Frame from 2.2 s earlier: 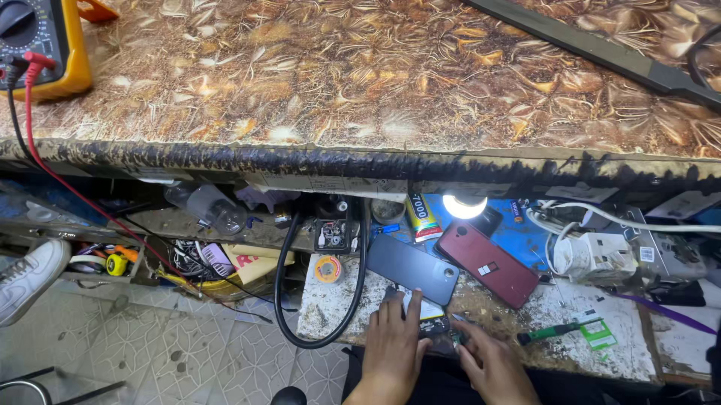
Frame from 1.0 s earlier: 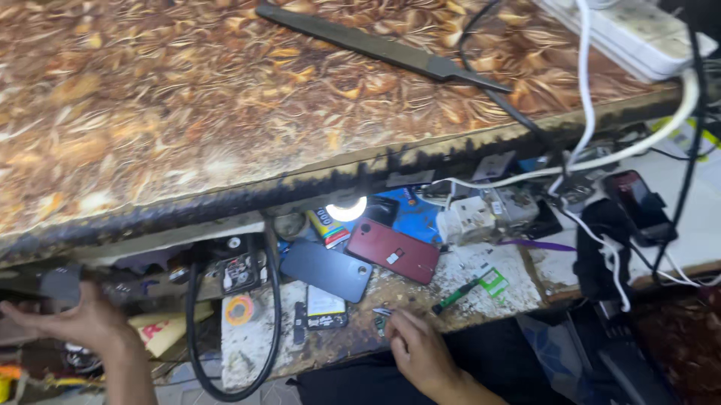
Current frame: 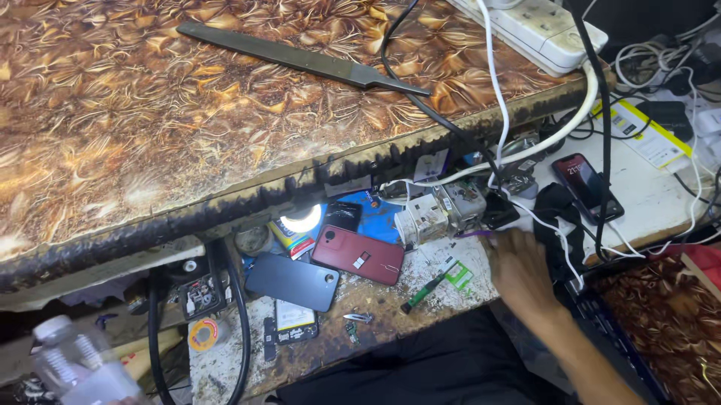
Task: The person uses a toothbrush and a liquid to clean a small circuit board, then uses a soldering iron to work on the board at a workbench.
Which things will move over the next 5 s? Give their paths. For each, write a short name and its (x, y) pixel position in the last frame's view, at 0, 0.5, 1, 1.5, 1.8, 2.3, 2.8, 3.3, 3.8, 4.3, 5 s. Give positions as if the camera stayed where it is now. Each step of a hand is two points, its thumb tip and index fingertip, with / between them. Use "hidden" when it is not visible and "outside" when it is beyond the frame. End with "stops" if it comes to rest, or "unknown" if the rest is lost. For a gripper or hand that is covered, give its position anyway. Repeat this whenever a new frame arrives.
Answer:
clear plastic bottle: (85, 371) (235, 379) (301, 390) (316, 389) (318, 390) (320, 391) (334, 381) (345, 367) (363, 380) (349, 362) (320, 324)
purple toothbrush: (475, 234) (475, 248) (422, 330) (420, 355) (423, 359) (423, 363) (425, 369) (434, 367) (435, 341) (429, 348) (425, 381)
left hand: (266, 112)/(226, 138) (279, 319)/(298, 337) outside/(272, 376) outside/(299, 379) outside/(308, 379) outside/(312, 384) (327, 398)/(338, 373) (326, 389)/(347, 350) outside/(348, 359) outside/(277, 361) (372, 353)/(339, 333)
right hand: (493, 255)/(492, 243) (487, 254)/(487, 246) (440, 338)/(430, 320) (433, 364)/(428, 357) (436, 369)/(429, 360) (434, 373)/(429, 365) (435, 377)/(427, 373) (441, 377)/(435, 373) (443, 364)/(429, 365) (420, 364)/(408, 368) (424, 396)/(400, 373)

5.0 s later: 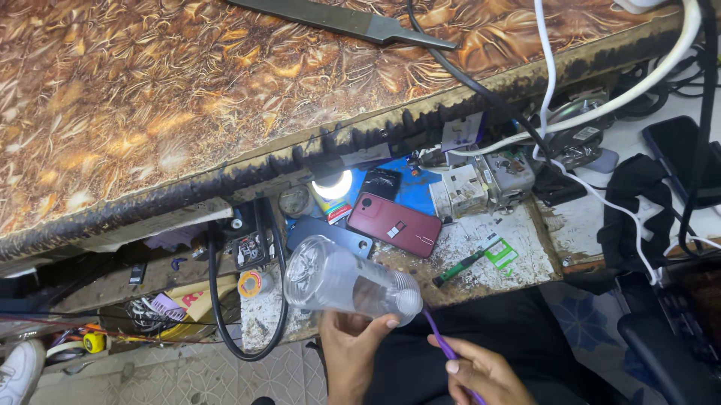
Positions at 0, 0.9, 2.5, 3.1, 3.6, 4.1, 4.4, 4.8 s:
clear plastic bottle: (349, 282) (358, 266) (196, 311) (130, 283) (136, 254) (139, 255) (112, 262) (112, 262)
purple toothbrush: (446, 349) (459, 350) (455, 336) hidden hidden (457, 338) (458, 330) (435, 334)
left hand: (395, 315)/(367, 293) (396, 298)/(373, 270) (196, 339)/(183, 314) (117, 301)/(108, 274) (136, 262)/(123, 240) (145, 269)/(127, 251) (336, 310)/(321, 298) (391, 319)/(377, 289)
right hand: (449, 363)/(428, 338) (463, 357)/(430, 341) (473, 357)/(443, 344) unknown

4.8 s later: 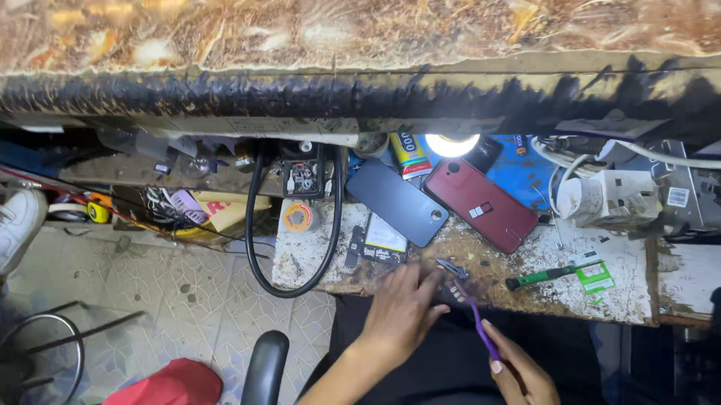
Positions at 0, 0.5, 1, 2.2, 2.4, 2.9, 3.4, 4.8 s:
purple toothbrush: (487, 337) (472, 322) (474, 317) (498, 320) (484, 314) (491, 315) (483, 318) (482, 317)
right hand: (496, 363)/(486, 324) (493, 358)/(475, 324) (510, 358)/(477, 324) (535, 359)/(501, 325) (522, 354)/(489, 321) (528, 354)/(495, 321) (521, 354)/(489, 320) (523, 352)/(487, 323)

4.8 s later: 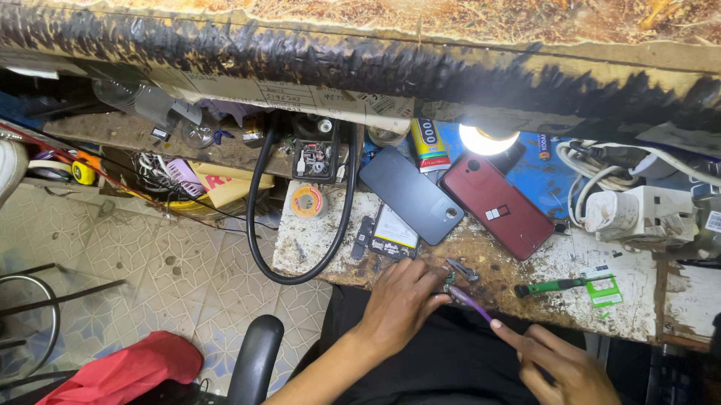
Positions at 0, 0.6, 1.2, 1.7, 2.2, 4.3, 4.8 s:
purple toothbrush: (488, 317) (487, 307) (520, 315) (586, 282) (516, 233) (525, 240) (525, 240)
right hand: (527, 355)/(494, 324) (522, 351)/(494, 316) (538, 350)/(522, 307) (602, 311)/(608, 295) (522, 254)/(528, 230) unknown

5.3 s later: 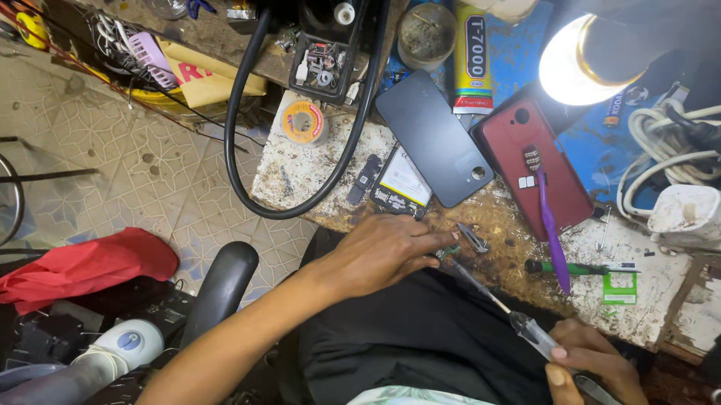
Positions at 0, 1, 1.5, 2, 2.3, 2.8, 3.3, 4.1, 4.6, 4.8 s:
soldering iron: (522, 323) (502, 325) (500, 329) (507, 334) (506, 332) (498, 334) (492, 340) stops
left hand: (437, 266)/(455, 241) (435, 266)/(452, 240) (438, 267)/(447, 240) (445, 272)/(422, 250) (446, 273)/(421, 250) (440, 276)/(420, 250) (439, 278)/(419, 249) (439, 277)/(415, 250) (439, 278)/(423, 248) (438, 279)/(427, 247)
right hand: (553, 362)/(559, 353) (512, 357)/(515, 359) (503, 369)/(508, 353) (514, 379)/(517, 373) (511, 380)/(521, 366) (507, 370)/(512, 372) (496, 376)/(503, 371) stops

